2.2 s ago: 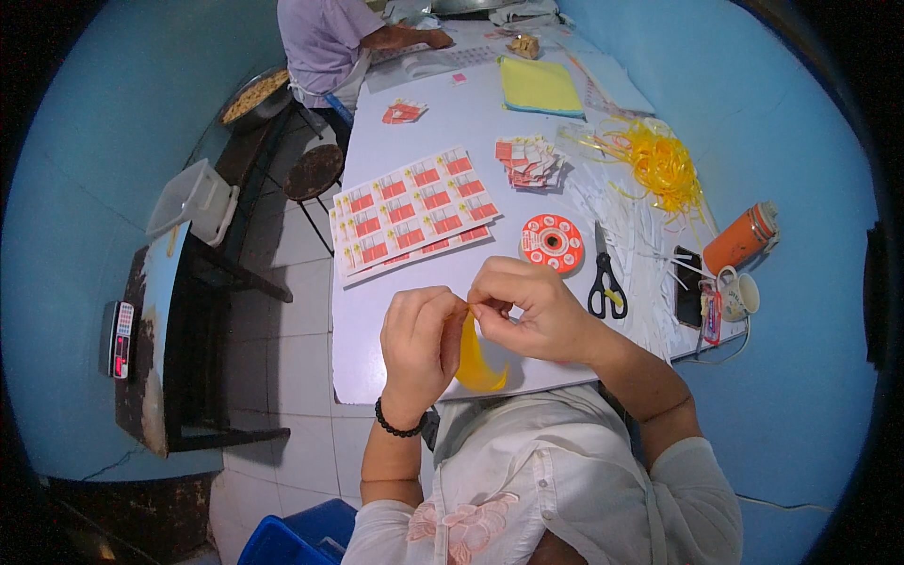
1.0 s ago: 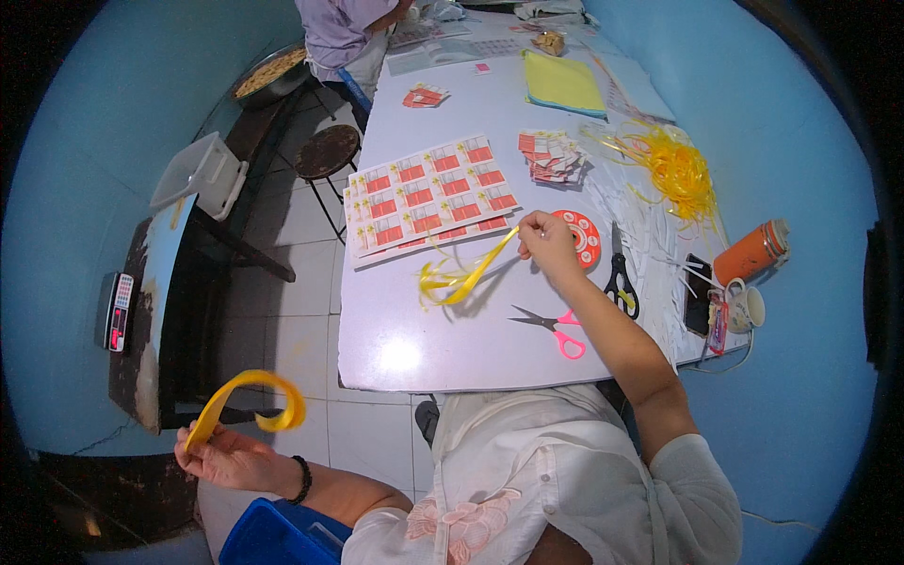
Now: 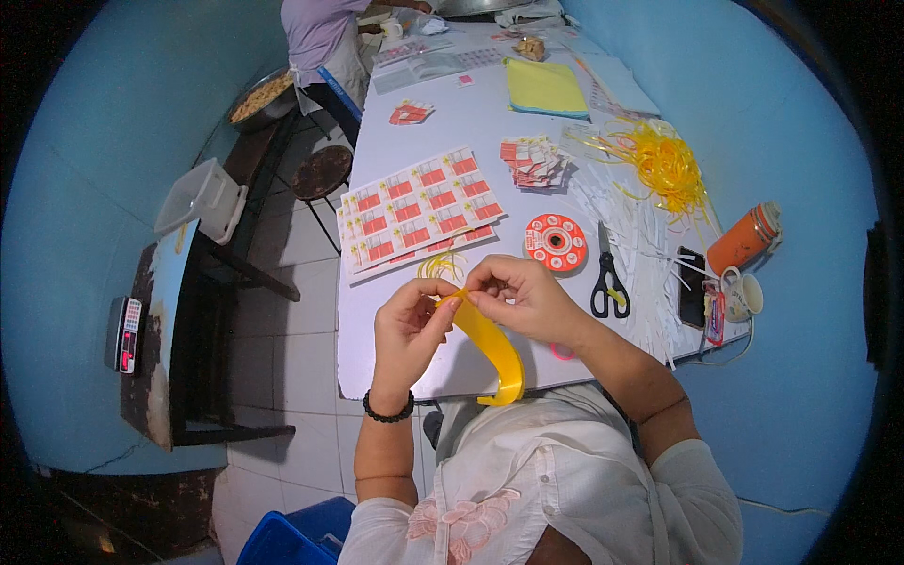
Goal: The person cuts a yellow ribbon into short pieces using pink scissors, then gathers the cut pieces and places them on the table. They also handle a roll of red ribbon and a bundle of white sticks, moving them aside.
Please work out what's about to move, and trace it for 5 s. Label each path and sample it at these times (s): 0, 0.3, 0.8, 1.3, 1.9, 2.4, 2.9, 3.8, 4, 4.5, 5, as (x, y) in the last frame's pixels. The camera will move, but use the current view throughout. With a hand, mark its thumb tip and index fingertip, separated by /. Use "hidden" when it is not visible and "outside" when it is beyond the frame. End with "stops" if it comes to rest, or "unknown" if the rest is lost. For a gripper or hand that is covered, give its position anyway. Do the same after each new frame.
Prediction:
wide yellow ribbon: (490, 343) (479, 346) (460, 352) (483, 346) (236, 372) (467, 351) (484, 348) (470, 340) (421, 328) (266, 398) (491, 354)
bunch of thin yellow ribbon strips: (439, 268) (439, 268) (439, 268) (439, 268) (454, 282) (442, 272) (442, 272) (442, 272) (442, 272) (460, 273) (451, 265)
left hand: (454, 304)/(452, 296) (456, 303)/(450, 294) (456, 307)/(452, 298) (446, 316)/(442, 309) (201, 433)/(196, 424) (427, 319)/(426, 314) (451, 308)/(448, 299) (425, 330)/(421, 324) (313, 388)/(305, 385) (239, 400)/(232, 392) (445, 306)/(444, 300)
right hand: (474, 302)/(470, 294) (475, 303)/(475, 296) (479, 304)/(478, 300) (474, 287)/(472, 290) (508, 243)/(512, 246) (464, 307)/(460, 292) (469, 307)/(466, 302) (472, 277)/(468, 281) (497, 227)/(492, 236) (510, 240)/(512, 244) (463, 310)/(459, 299)

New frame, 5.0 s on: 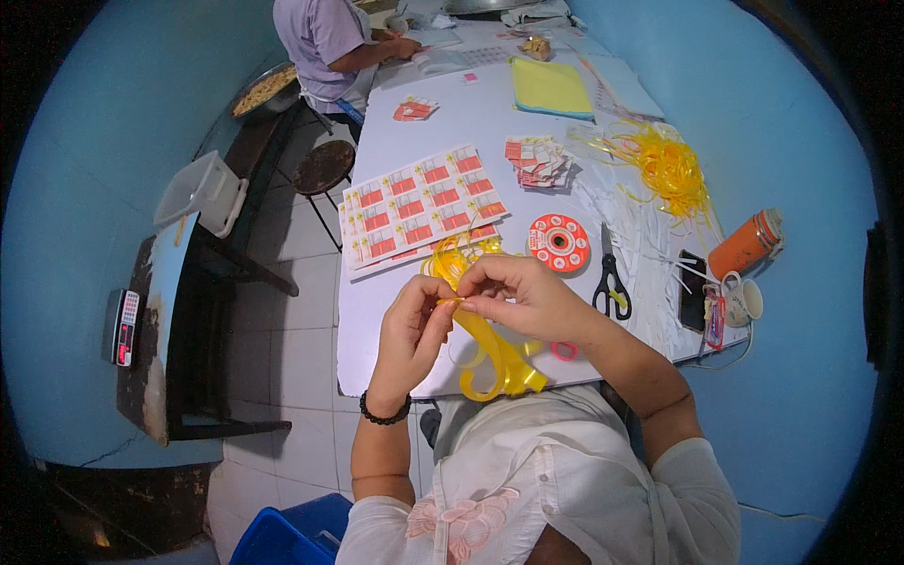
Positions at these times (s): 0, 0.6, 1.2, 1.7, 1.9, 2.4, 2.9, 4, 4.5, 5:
wide yellow ribbon: (494, 353) (486, 352) (457, 351) (453, 320) (338, 316) (356, 369) (492, 352) (465, 337) (362, 312) (287, 392)
left hand: (448, 304)/(447, 298) (457, 303)/(454, 293) (457, 307)/(452, 297) (350, 352)/(339, 350) (216, 412)/(211, 400) (324, 344)/(324, 339) (450, 307)/(448, 295) (456, 314)/(453, 304) (244, 408)/(239, 398) (262, 382)/(259, 380)
right hand: (467, 308)/(463, 298) (478, 303)/(475, 295) (477, 304)/(479, 298) (498, 239)/(491, 243) (515, 222)/(512, 228) (499, 238)/(502, 233) (469, 308)/(466, 300) (475, 308)/(471, 305) (510, 223)/(506, 227) (504, 233)/(508, 225)

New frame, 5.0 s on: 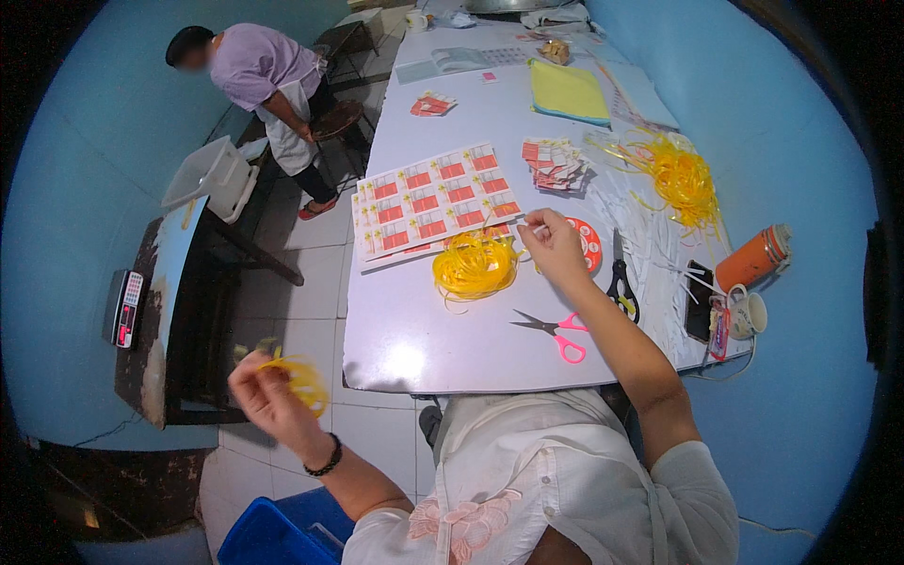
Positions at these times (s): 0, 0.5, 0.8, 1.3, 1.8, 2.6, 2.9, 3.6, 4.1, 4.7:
wide yellow ribbon: (294, 381) (489, 347) (489, 352) (474, 344) (470, 340) (375, 295) (486, 261) (526, 300) (525, 317) (507, 332)
bunch of thin yellow ribbon strips: (475, 266) (475, 266) (475, 266) (475, 266) (475, 266) (474, 269) (488, 278) (477, 267) (468, 269) (468, 269)
left hand: (268, 370)/(265, 368) (458, 307)/(455, 299) (462, 307)/(457, 295) (464, 313)/(463, 304) (430, 333)/(416, 327) (343, 286)/(344, 277) (474, 252)/(479, 240) (455, 277)/(463, 258) (512, 325)/(508, 290) (506, 314)/(505, 306)
right hand: (519, 233)/(523, 225) (478, 314)/(474, 298) (483, 308)/(478, 298) (488, 313)/(486, 307) (495, 270)/(488, 273) (517, 232)/(517, 234) (517, 251)/(516, 241) (533, 289)/(530, 280) (530, 301)/(531, 282) (521, 322)/(521, 302)

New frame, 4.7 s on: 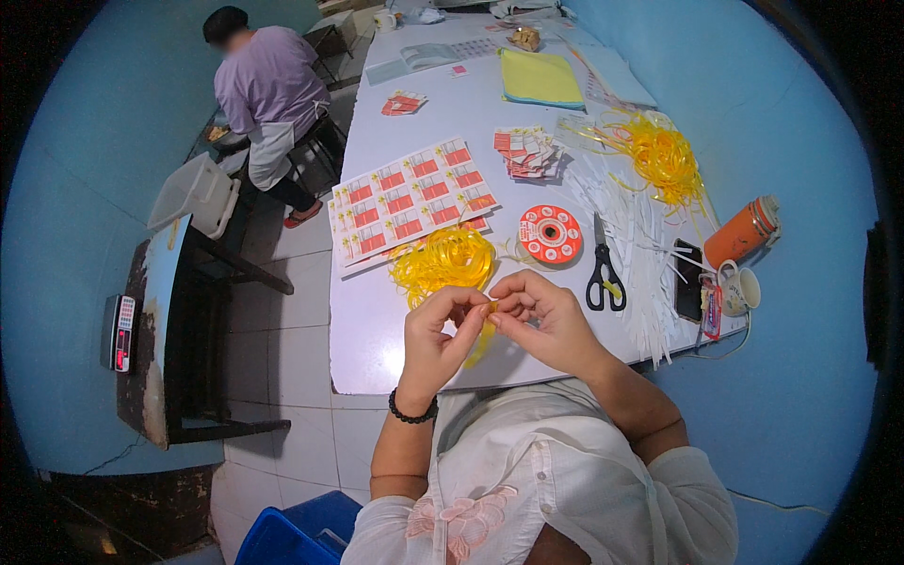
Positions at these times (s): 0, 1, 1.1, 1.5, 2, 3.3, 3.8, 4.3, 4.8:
wide yellow ribbon: (484, 328) (201, 350) (243, 278) hidden hidden hidden hidden hidden hidden
bunch of thin yellow ribbon strips: (442, 264) (442, 264) (442, 264) (440, 268) (448, 289) hidden hidden hidden hidden
loose thin yellow ribbon strand: hidden (509, 252) (509, 252) (509, 252) (509, 252) (509, 252) (496, 268) (664, 99) hidden
left hand: (482, 310)/(481, 301) (213, 367)/(209, 359) (293, 309)/(288, 300) (427, 308)/(411, 281) (443, 309)/(440, 290) (410, 320)/(402, 302) stops
right hand: (497, 317)/(496, 297) (550, 191)/(547, 191) (499, 218)/(498, 212) (474, 293)/(464, 232) (459, 299)/(438, 278) (571, 227)/(563, 201) (513, 291)/(506, 280) (673, 116)/(671, 97) (548, 258)/(537, 233)

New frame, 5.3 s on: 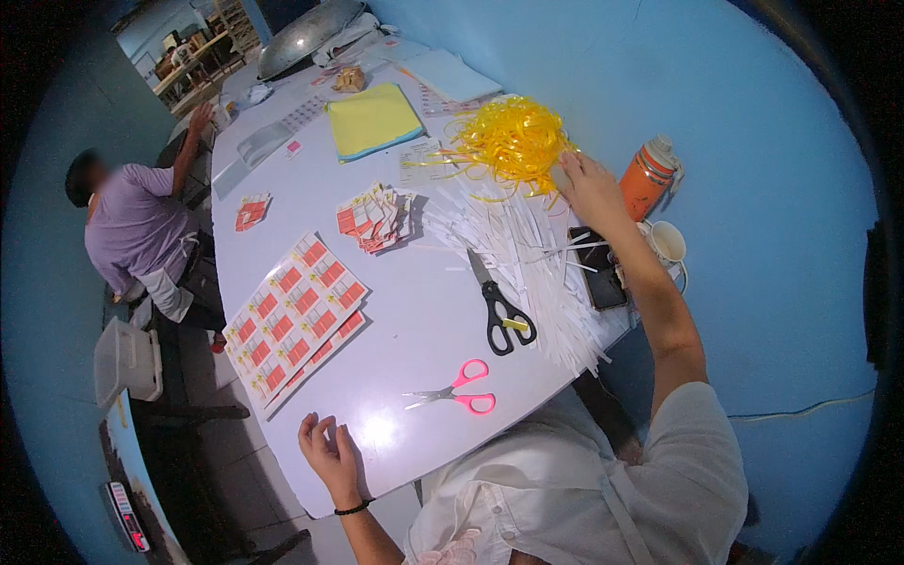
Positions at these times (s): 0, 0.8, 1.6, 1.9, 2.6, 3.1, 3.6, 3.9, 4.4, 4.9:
red ribbon spool: (564, 172) (584, 179) (418, 347) (421, 340) (419, 338) stops
black smartphone: (596, 268) (596, 268) (596, 268) (596, 268) (596, 268) (596, 268) (585, 253) (587, 249) (589, 237) (595, 244)
red snack packet: (634, 277) (634, 277) (634, 277) (634, 277) (634, 277) (634, 277) (634, 277) (634, 277) (634, 277) (638, 243)
bundle of white sticks: (525, 271) (525, 271) (525, 271) (525, 271) (525, 271) (473, 270) (487, 300) stops
left hand: (340, 430)/(332, 423) (341, 430)/(331, 422) (388, 370)/(372, 346) (393, 372)/(372, 349) (404, 371)/(388, 352) (408, 365)/(393, 347) (411, 365)/(394, 345) (408, 364)/(392, 344) stops
right hand: (558, 182)/(562, 158) (545, 220)/(566, 197) (454, 402)/(428, 383) (424, 215)/(420, 201) (465, 230)/(462, 198) (480, 327)/(501, 264) (566, 288)/(582, 244) (588, 288)/(598, 252) (594, 276)/(594, 255) (649, 246)/(665, 229)

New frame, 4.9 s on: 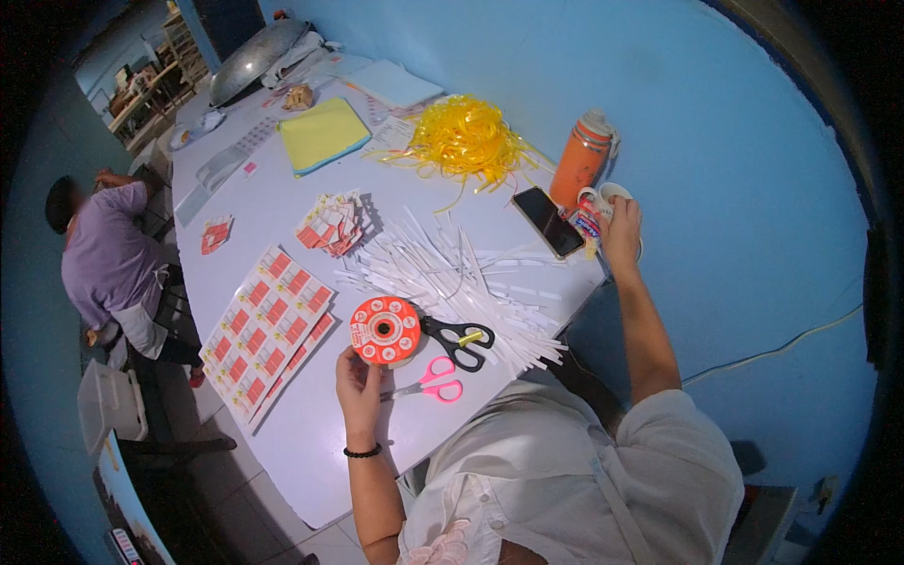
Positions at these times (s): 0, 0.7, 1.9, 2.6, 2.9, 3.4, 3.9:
red snack packet: (588, 215) (588, 219) (618, 222) (608, 243) (606, 248) (615, 246) (615, 246)
right hand: (600, 216)/(613, 198) (595, 253)/(586, 229) (606, 240)/(612, 225) (609, 230)/(621, 227) (612, 232)/(633, 222) (547, 262)/(556, 229) (481, 291)/(497, 242)

